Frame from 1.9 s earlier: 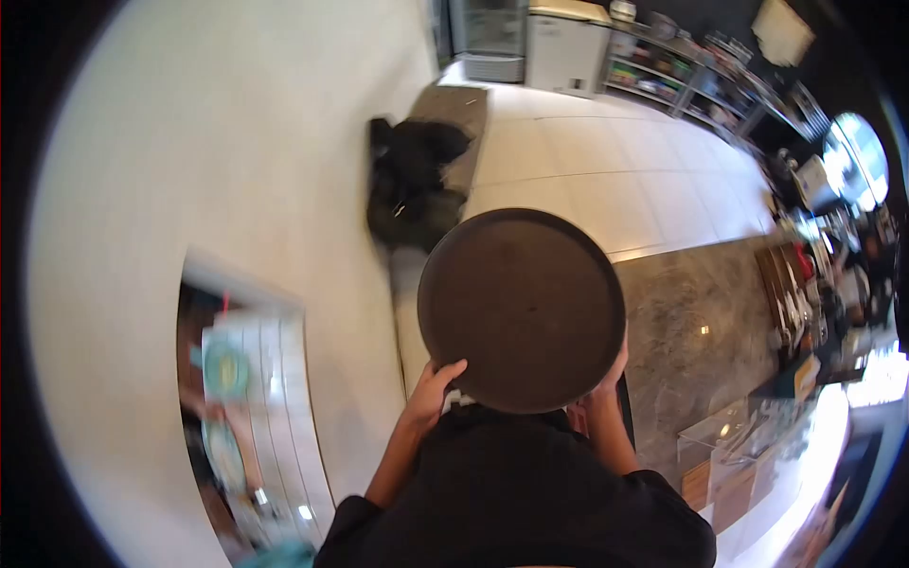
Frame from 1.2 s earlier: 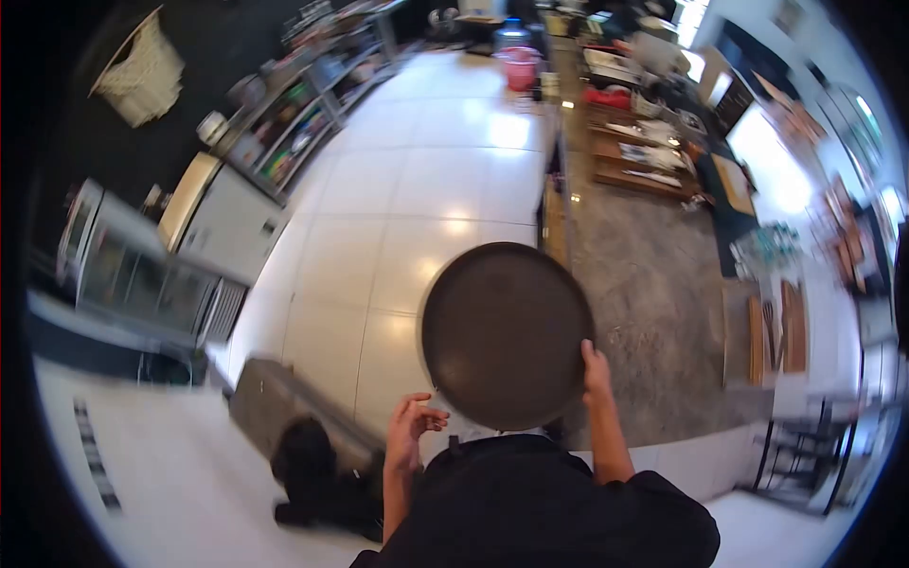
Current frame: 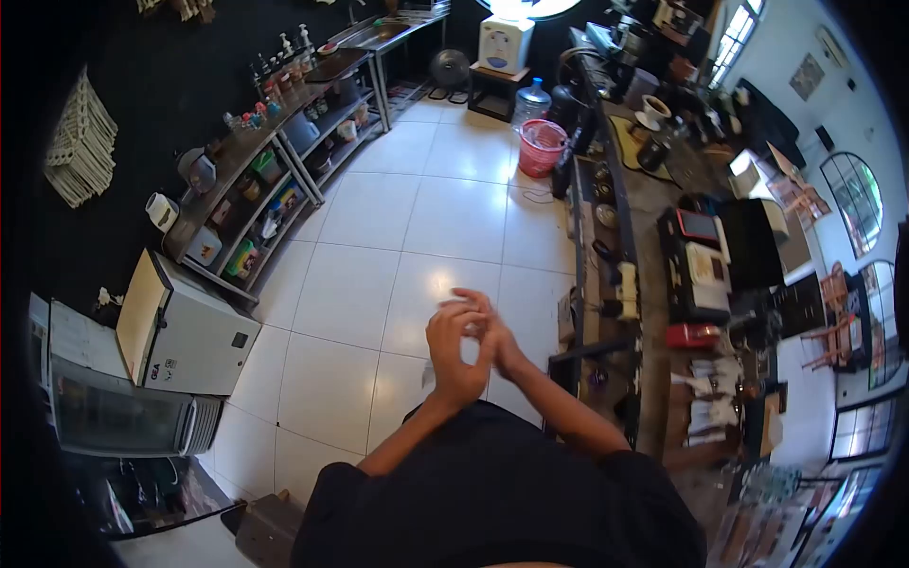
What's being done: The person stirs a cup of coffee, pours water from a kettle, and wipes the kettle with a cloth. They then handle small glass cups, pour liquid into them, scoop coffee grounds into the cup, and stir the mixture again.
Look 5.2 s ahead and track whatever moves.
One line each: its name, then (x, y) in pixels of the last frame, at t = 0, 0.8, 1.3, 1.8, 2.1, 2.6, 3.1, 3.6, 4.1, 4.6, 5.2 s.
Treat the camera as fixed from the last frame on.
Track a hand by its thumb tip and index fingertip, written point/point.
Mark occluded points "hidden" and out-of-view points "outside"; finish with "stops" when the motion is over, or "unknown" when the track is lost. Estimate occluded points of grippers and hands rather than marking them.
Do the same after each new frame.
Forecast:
black gooseneck kettle: (652, 153) (652, 153) (652, 153) (654, 153) (660, 152) (682, 124) (679, 104) (681, 95) (682, 90) (676, 82) (674, 84)
round kettle lid with thermometer: hidden (662, 143) (662, 143) (661, 149) (670, 150) (690, 119) (681, 99) (682, 90) (681, 85) (675, 77) (674, 79)
small metal spoon: hidden hidden (662, 122) (662, 122) (667, 111) (655, 100) (652, 99) (652, 96) (653, 93) stops
left hand: (495, 331)/(481, 321) (588, 136)/(583, 125) (628, 89)/(623, 91) (661, 113)/(667, 116) (667, 106)/(668, 105) (652, 94)/(655, 93) stops
right hand: (487, 300)/(455, 293) (577, 124)/(565, 129) (671, 143)/(666, 146) (658, 158)/(648, 161) (662, 159)/(655, 158) (688, 124)/(685, 135) (680, 106)/(686, 110) (683, 95)/(691, 101) (684, 90)/(694, 95) (679, 83)/(690, 85) (678, 86)/(690, 88)

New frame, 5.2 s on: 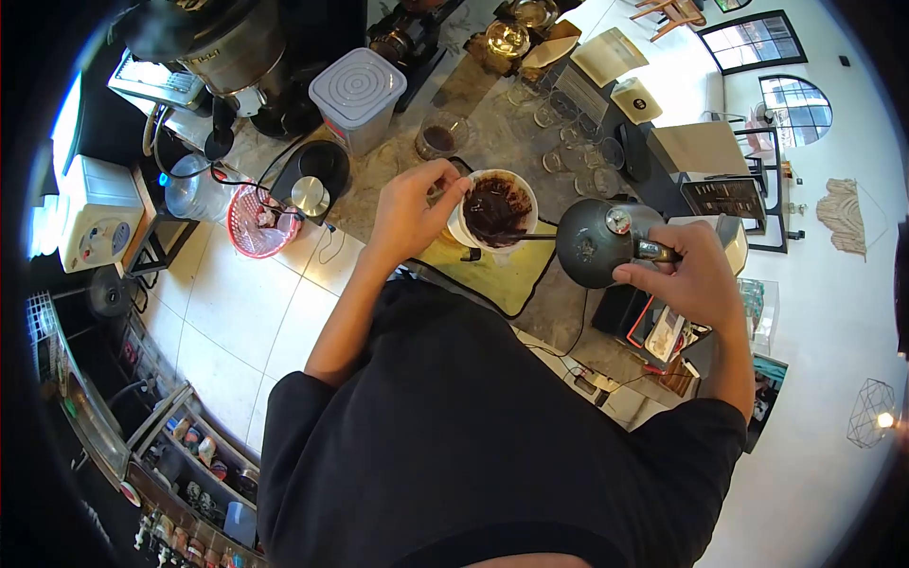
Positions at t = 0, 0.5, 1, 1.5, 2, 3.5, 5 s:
black gooseneck kettle: (595, 243) (592, 264) (534, 349) (429, 537) outside outside outside
round kettle lid with thermometer: (598, 240) (609, 260) (557, 367) (428, 539) outside outside outside
left hand: (468, 186)/(454, 184) (433, 198)/(424, 204) (430, 239)/(432, 212) (424, 478)/(423, 474) outside outside outside
right hand: (624, 276)/(661, 267) (615, 287)/(618, 301) (550, 392)/(540, 396) (413, 553)/(393, 546) outside outside outside

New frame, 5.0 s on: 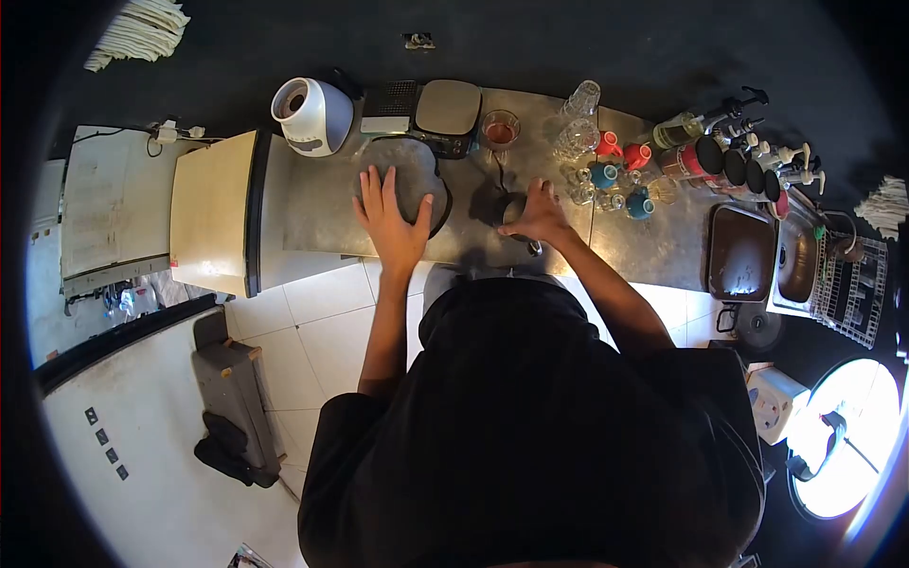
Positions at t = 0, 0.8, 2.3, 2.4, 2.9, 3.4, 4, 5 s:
round kettle lid with thermometer: (518, 213) (515, 214) (557, 229) (569, 233) (561, 231) (561, 231) hidden hidden
purple and grey cloth: (402, 182) (402, 182) (325, 203) (327, 210) (373, 205) (376, 201) (452, 216) (455, 229)
clear pitcher with red lid: (409, 190) (409, 190) (409, 190) (409, 190) (409, 190) (450, 203) (528, 275) (560, 254)
left hand: (432, 201)/(406, 173) (527, 246)/(498, 197) (302, 217)/(306, 203) (301, 225)/(307, 205) (358, 210)/(366, 215) (369, 203)/(371, 217) (451, 221)/(454, 232) (461, 229)/(464, 225)
right hand: (504, 232)/(539, 179) (507, 235)/(523, 188) (552, 234)/(575, 216) (558, 232)/(581, 218) (425, 223)/(426, 224) (475, 225)/(471, 216) (562, 294)/(557, 321) (563, 236)/(579, 263)

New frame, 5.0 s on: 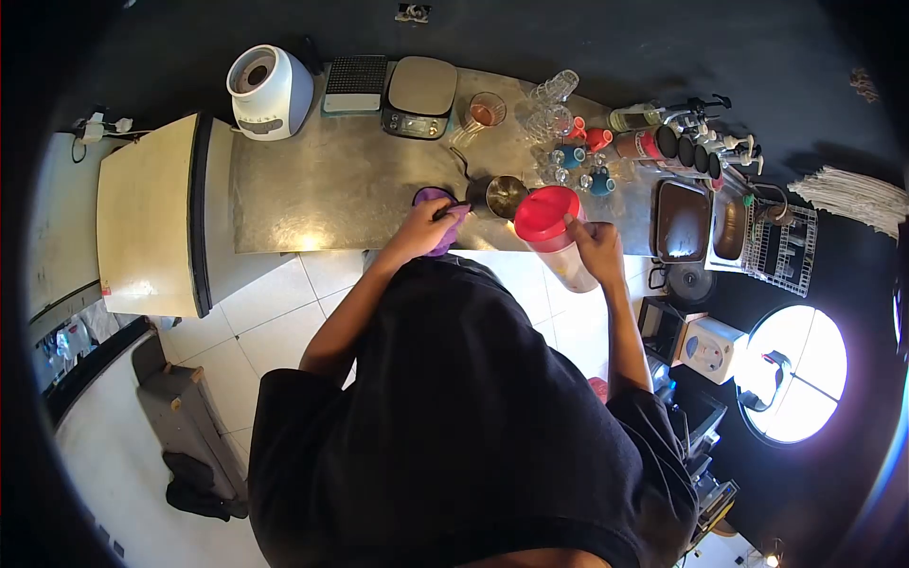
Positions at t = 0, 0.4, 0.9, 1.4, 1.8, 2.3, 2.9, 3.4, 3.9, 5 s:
purple and grey cloth: (438, 213) (451, 217) (494, 255) (501, 243) (503, 248) stops
clear pitcher with red lid: (557, 234) (562, 235) (562, 232) (563, 231) (564, 230) (565, 218) (566, 210) stops
left hand: (456, 213)/(456, 209) (477, 233)/(475, 231) (508, 248)/(507, 244) (516, 238)/(511, 243) (520, 248)/(514, 247) (519, 263)/(516, 253) (522, 268)/(517, 251) (521, 267)/(517, 246) (519, 268)/(517, 243) (523, 265)/(519, 251)
right hand: (568, 219)/(577, 242) (568, 217)/(579, 234) (567, 213)/(582, 236) (566, 212)/(578, 234) (561, 212)/(574, 228) (551, 209)/(570, 219) (546, 201)/(573, 210) stops

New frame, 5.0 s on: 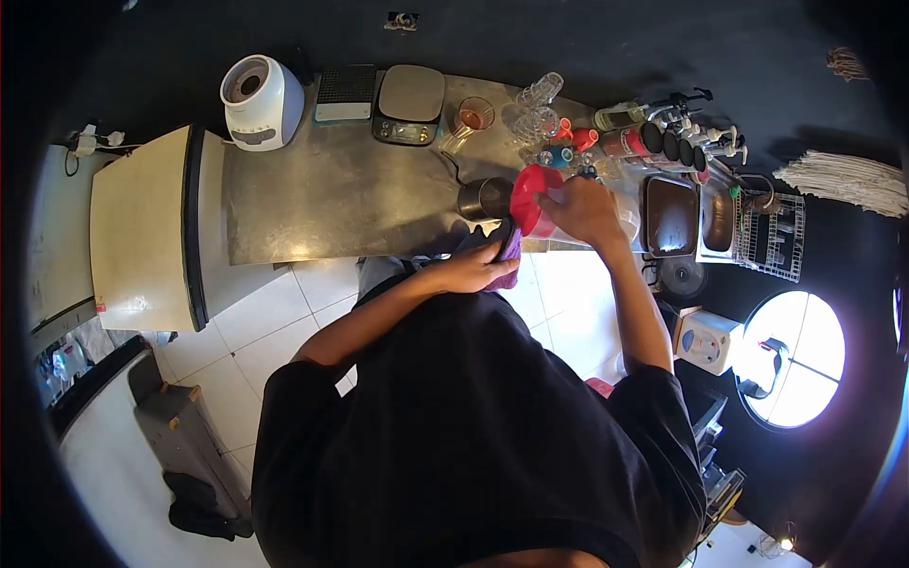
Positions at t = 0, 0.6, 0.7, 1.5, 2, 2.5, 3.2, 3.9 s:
purple and grey cloth: (500, 253) (503, 253) (503, 253) (504, 253) (500, 254) (496, 256) (430, 236) (271, 176)
clear pitcher with red lid: (561, 207) (563, 208) (563, 207) (564, 205) (562, 206) (558, 209) (540, 251) (416, 194)
left hand: (519, 262)/(514, 249) (518, 263)/(513, 242) (519, 263)/(515, 243) (520, 264)/(516, 242) (518, 266)/(513, 240) (512, 269)/(509, 242) (432, 222)/(442, 222) (224, 172)/(245, 160)
right hand: (540, 201)/(565, 203) (542, 201)/(565, 203) (543, 200)/(566, 202) (539, 198)/(564, 201) (535, 197)/(551, 198) (535, 199)/(554, 202) (570, 235)/(569, 257) (459, 210)/(452, 224)

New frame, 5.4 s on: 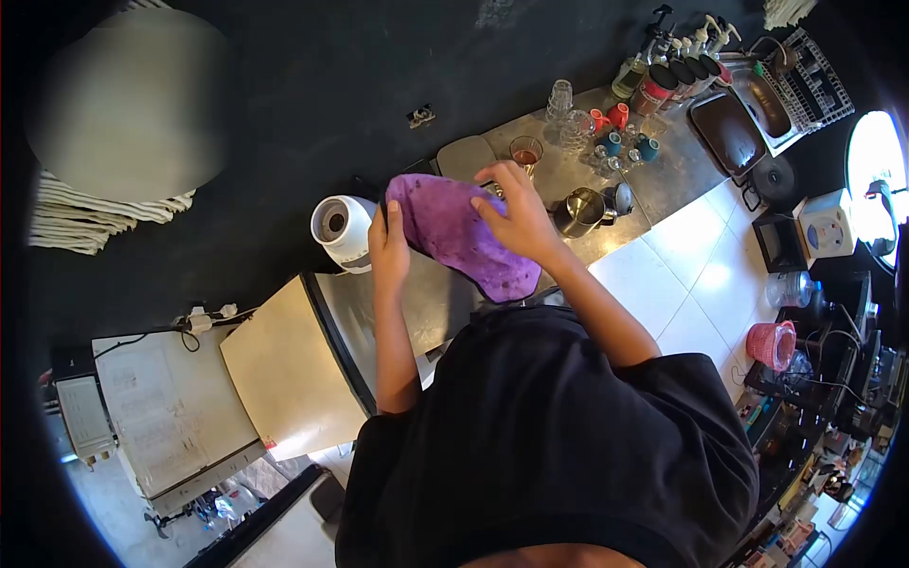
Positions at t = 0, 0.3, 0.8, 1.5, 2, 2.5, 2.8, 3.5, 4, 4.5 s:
black gooseneck kettle: (579, 212) (579, 212) (579, 212) (579, 212) (579, 212) (579, 212) (579, 212) (579, 212) (573, 216) (617, 248)
round kettle lid with thermometer: (619, 200) (619, 200) (619, 200) (621, 202) (638, 190) (631, 165) (599, 192) (581, 206) (574, 211) (624, 246)
purple and grey cloth: (457, 234) (476, 236) stops
left hand: (396, 205)/(405, 202) (424, 236)/(396, 223) (437, 245)/(431, 245) (591, 221)/(579, 201) (589, 237)/(576, 211) (571, 227)/(565, 232) (566, 232)/(562, 238) (567, 221)/(552, 225) (569, 223)/(557, 225) (589, 258)/(584, 265)
right hand: (481, 203)/(488, 183) (517, 242)/(526, 208) (570, 233)/(569, 231) (626, 219)/(627, 180) (639, 206)/(641, 167) (638, 187)/(631, 139) (612, 213)/(595, 168) (594, 229)/(579, 185) (603, 204)/(593, 223) (645, 260)/(635, 265)

